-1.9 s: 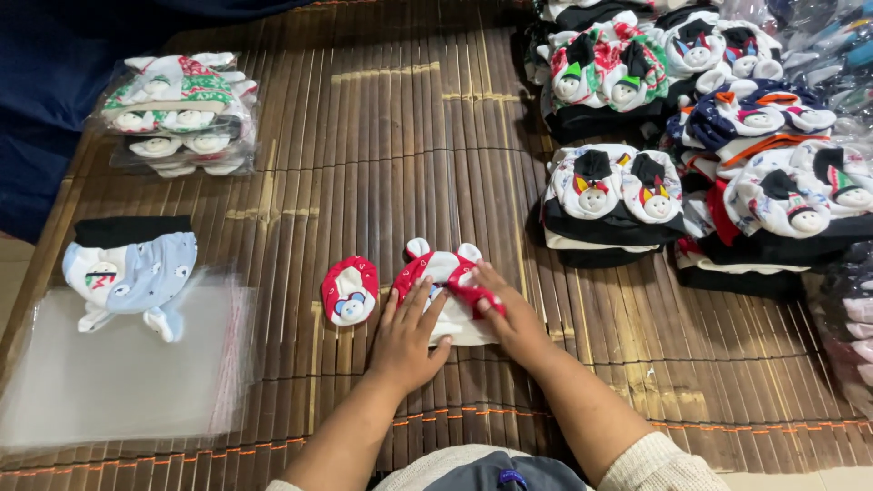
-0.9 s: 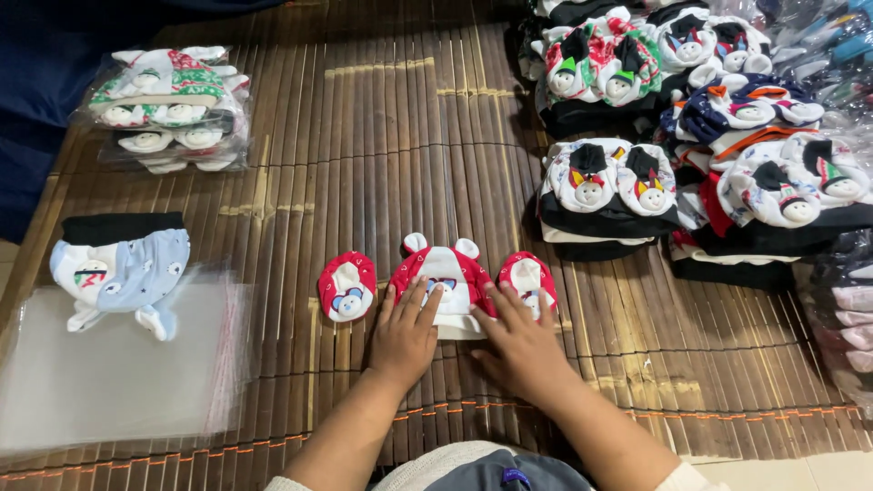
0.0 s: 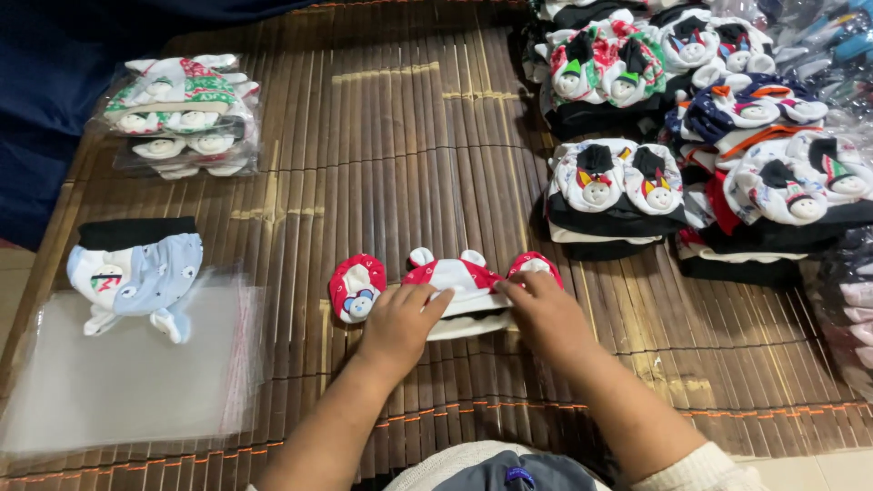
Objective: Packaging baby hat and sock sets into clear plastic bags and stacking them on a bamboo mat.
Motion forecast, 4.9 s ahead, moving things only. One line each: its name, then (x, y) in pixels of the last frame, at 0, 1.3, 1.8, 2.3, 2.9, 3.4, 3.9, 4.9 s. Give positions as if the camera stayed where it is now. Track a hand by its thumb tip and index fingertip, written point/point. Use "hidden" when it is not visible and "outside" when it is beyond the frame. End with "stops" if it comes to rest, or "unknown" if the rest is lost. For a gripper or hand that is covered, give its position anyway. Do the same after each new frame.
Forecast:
left hand: (435, 303)/(451, 291) (432, 317)/(459, 290) (441, 316)/(453, 305) (448, 313)/(449, 311) (436, 319)/(436, 324) (462, 304)/(461, 273) (469, 310)/(465, 294) (467, 304)/(470, 272)
right hand: (513, 306)/(501, 288) (495, 320)/(474, 293) (488, 332)/(478, 319) (489, 319)/(485, 314) (499, 333)/(496, 327) (464, 270)/(461, 249) (451, 252)/(456, 229) (562, 295)/(563, 279)

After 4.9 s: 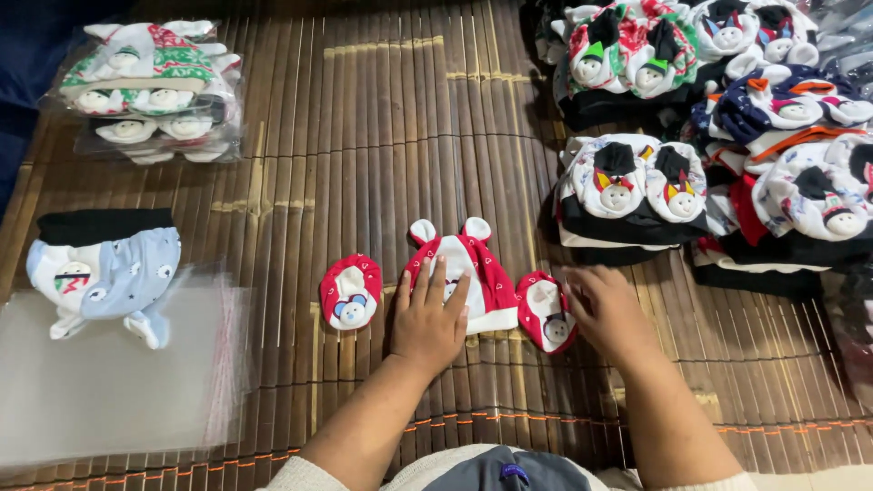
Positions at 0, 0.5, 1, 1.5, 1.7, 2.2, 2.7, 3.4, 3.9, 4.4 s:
red baby sock with bear face: (546, 311) (547, 303) (484, 318) (463, 303) (462, 305) (480, 298) (484, 297) (476, 281) (514, 282) (563, 287)
left hand: (466, 307)/(470, 273) (463, 306)/(463, 273) (487, 294)/(465, 261) (460, 274)/(446, 253) (464, 279)/(446, 249) (475, 291)/(453, 245) (484, 306)/(462, 244) (451, 282)/(447, 255) (461, 338)/(463, 298) (447, 322)/(464, 294)
right hand: (564, 296)/(565, 279) (547, 308)/(563, 293) (480, 312)/(501, 295) (474, 318)/(472, 314) (466, 323)/(469, 319) (493, 296)/(498, 293) (486, 276)/(499, 261) (473, 318)/(457, 284) (537, 287)/(526, 267) (596, 277)/(588, 258)

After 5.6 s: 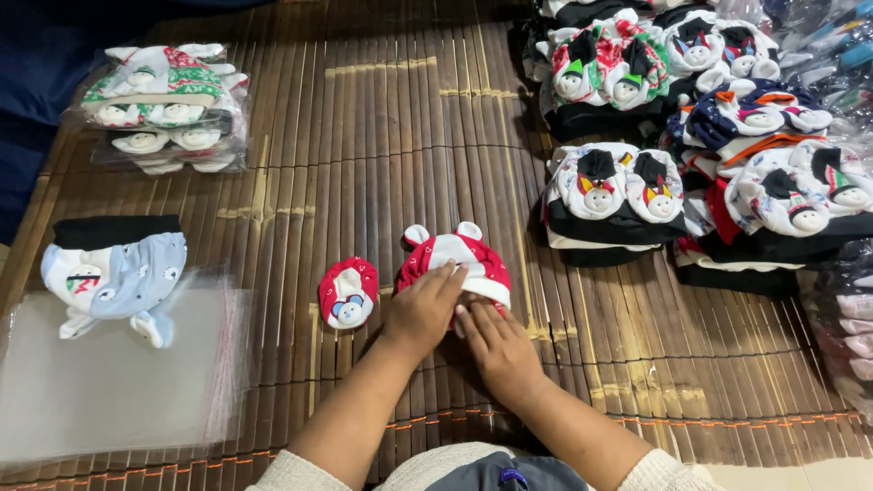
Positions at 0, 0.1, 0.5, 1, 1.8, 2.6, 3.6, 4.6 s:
red baby sock with bear face: (349, 293) (349, 293) (349, 293) (349, 293) (349, 293) (342, 285) (504, 268) (436, 319)
left hand: (453, 297)/(462, 264) (463, 296)/(468, 265) (456, 305)/(470, 283) (430, 317)/(430, 312) (416, 319)/(432, 282) (442, 300)/(428, 278) (433, 319)/(438, 284) (423, 286)/(423, 274)
right hand: (469, 339)/(463, 305) (476, 333)/(474, 299) (479, 335)/(466, 311) (503, 314)/(503, 303) (465, 325)/(462, 281) (349, 332)/(340, 292) (516, 268)/(521, 260) (435, 336)/(417, 313)

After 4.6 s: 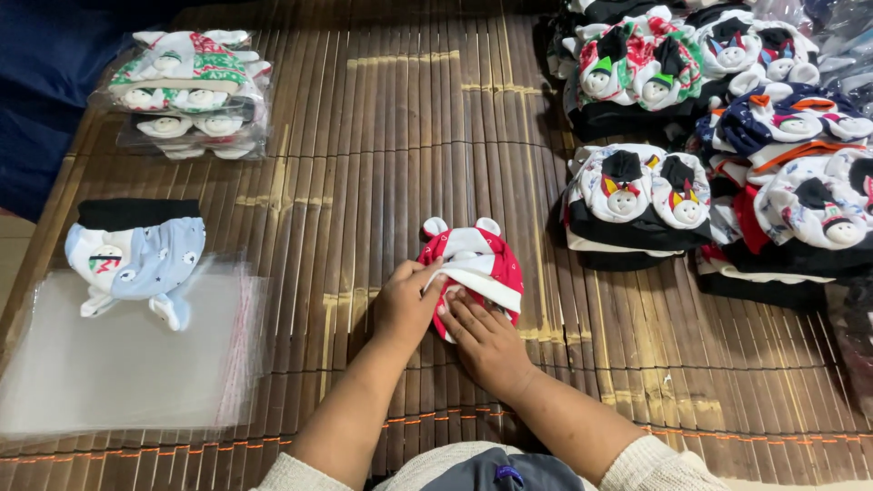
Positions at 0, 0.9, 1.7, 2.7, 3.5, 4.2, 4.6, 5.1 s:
left hand: (442, 280)/(443, 268) (424, 320)/(432, 306) (418, 325)/(427, 313) (455, 274)/(459, 237) (449, 273)/(441, 239) (434, 297)/(412, 290) (448, 286)/(433, 264) (468, 283)/(459, 247)
right hand: (453, 331)/(436, 307) (440, 339)/(432, 307) (519, 326)/(519, 313) (488, 276)/(483, 252) (493, 271)/(497, 243) (508, 287)/(519, 275) (529, 281)/(539, 267) (507, 280)/(513, 244)

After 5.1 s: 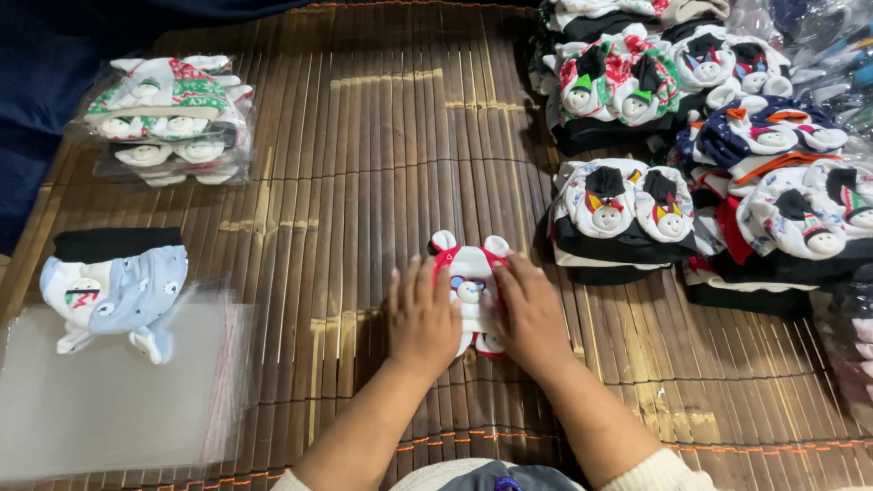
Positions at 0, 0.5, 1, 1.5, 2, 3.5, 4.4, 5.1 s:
red and white baby hat with ears: (469, 288) (464, 294) (464, 294) (464, 294) (464, 294) (475, 288) (497, 302) (483, 297)
red baby sock with bear face: (490, 342) (491, 346) (491, 346) (491, 346) (491, 346) (502, 336) (540, 337) hidden
red baby sock with bear face: (460, 342) (454, 345) (449, 347) (449, 347) (449, 347) (457, 340) (504, 358) (514, 350)
clear plastic bag: hidden hidden (106, 384) (111, 390) (185, 385) (357, 289) (355, 308) (355, 308)
left hand: (456, 306)/(445, 270) (474, 316)/(453, 271) (249, 379)/(208, 351) (215, 396)/(194, 369) (307, 381)/(293, 346) (384, 333)/(350, 310) (430, 364)/(480, 333) (483, 349)/(489, 333)
right hand: (495, 302)/(498, 266) (482, 306)/(475, 273) (485, 308)/(479, 276) (486, 308)/(483, 276) (362, 390)/(345, 332) (507, 308)/(535, 298) (536, 304)/(547, 284) (523, 331)/(508, 298)

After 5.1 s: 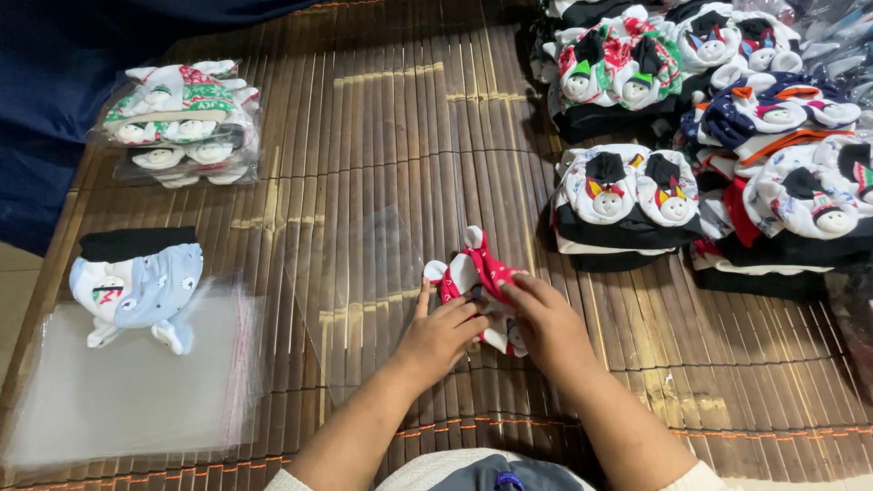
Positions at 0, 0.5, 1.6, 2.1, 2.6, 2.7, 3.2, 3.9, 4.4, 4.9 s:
red and white baby hat with ears: (477, 286) (483, 284) (477, 288) (480, 284) (497, 275) (507, 268) (469, 340) (484, 308) (466, 321) (464, 321)
clear plastic bag: (357, 300) (357, 300) (350, 301) (361, 273) (367, 265) (368, 259) (386, 248) (388, 252) (389, 254) (389, 267)
left hand: (480, 338)/(486, 322) (475, 330)/(474, 324) (376, 400)/(371, 369) (373, 352)/(381, 320) (361, 341)/(369, 323) (362, 338)/(369, 315) (386, 324)/(383, 282) (416, 339)/(415, 296) (408, 322)/(407, 305) (435, 349)/(437, 308)
right hand: (520, 319)/(503, 286) (486, 341)/(482, 306) (488, 334)/(480, 304) (498, 330)/(495, 294) (517, 320)/(518, 284) (527, 317)/(531, 279) (515, 367)/(502, 325) (512, 333)/(516, 292) (492, 355)/(493, 311) (483, 369)/(501, 305)

